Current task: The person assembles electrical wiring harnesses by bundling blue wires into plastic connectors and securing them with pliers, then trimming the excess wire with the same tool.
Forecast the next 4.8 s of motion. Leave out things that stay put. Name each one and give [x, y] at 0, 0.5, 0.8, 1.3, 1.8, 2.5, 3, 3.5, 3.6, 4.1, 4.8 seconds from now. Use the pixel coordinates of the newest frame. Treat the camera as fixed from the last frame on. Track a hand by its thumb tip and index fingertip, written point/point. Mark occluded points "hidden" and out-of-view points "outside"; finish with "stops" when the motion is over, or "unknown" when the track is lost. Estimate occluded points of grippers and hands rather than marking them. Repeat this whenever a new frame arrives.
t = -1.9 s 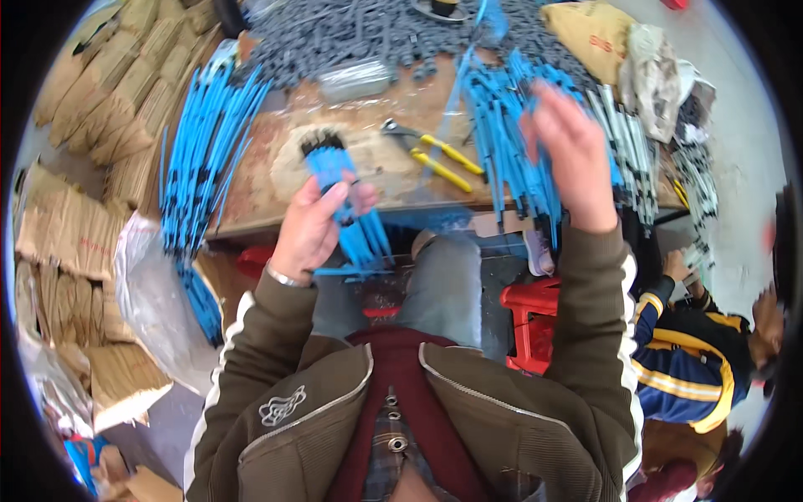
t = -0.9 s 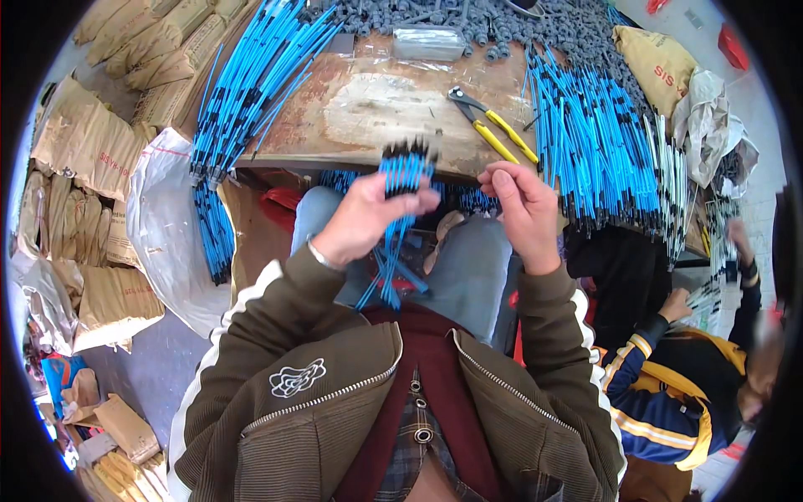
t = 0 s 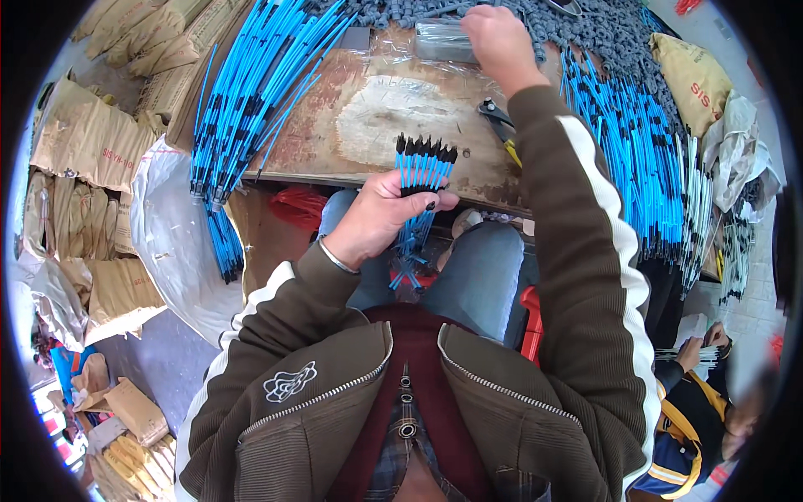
bundle of blue rods with black tips: [418, 201] [426, 241] [419, 208] stops
thin metal wire: hidden hidden [472, 160] [475, 163] [476, 163] [474, 158] [472, 158] [463, 157] [462, 156] [458, 158] [453, 159]
left hand: [431, 198]/[443, 183] [442, 216]/[453, 202] [435, 198]/[449, 186] [432, 193]/[447, 181] [434, 193]/[447, 181] [434, 197]/[447, 182] stops
right hand: [464, 29]/[463, 30] [421, 169]/[413, 165] [488, 168]/[485, 162] [486, 175]/[487, 163] [489, 174]/[490, 163] [490, 167]/[489, 155] [486, 167]/[486, 154] [475, 166]/[475, 154] [474, 165]/[475, 152] [474, 167]/[471, 157] [468, 172]/[468, 158]

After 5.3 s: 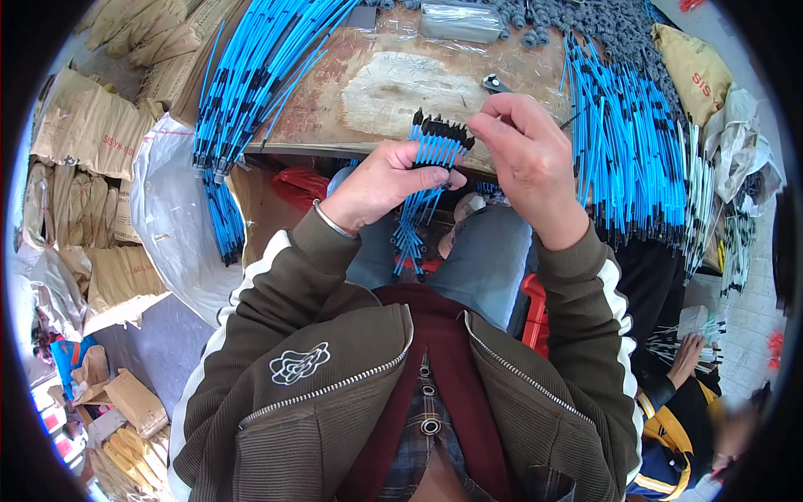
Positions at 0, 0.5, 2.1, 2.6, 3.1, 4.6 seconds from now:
bundle of blue rods with black tips: [429, 174] [428, 174] [424, 189] stops
thin metal wire: [459, 125] [449, 124] [432, 177] stops
thin metal wire: hidden hidden [491, 149] [491, 145] [482, 145] [466, 138]
left hand: [444, 172]/[461, 159] [445, 174]/[460, 164] [443, 189]/[459, 175] stops
right hand: [489, 139]/[481, 122] [476, 143]/[472, 112] [513, 168]/[508, 150] [522, 165]/[506, 142] [505, 158]/[497, 142] [489, 153]/[478, 131]

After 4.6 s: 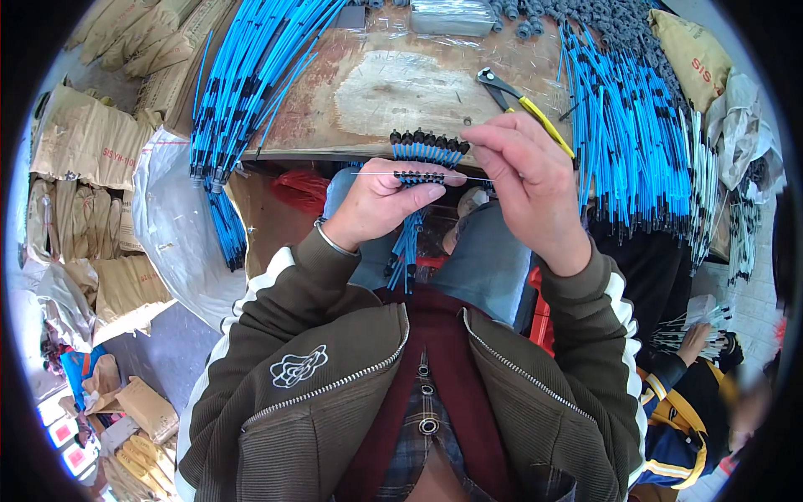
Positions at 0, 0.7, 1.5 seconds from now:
thin metal wire: [459, 137] [448, 141] [420, 145]
right hand: [484, 151]/[471, 130] [476, 153]/[461, 132] [448, 165]/[433, 139]

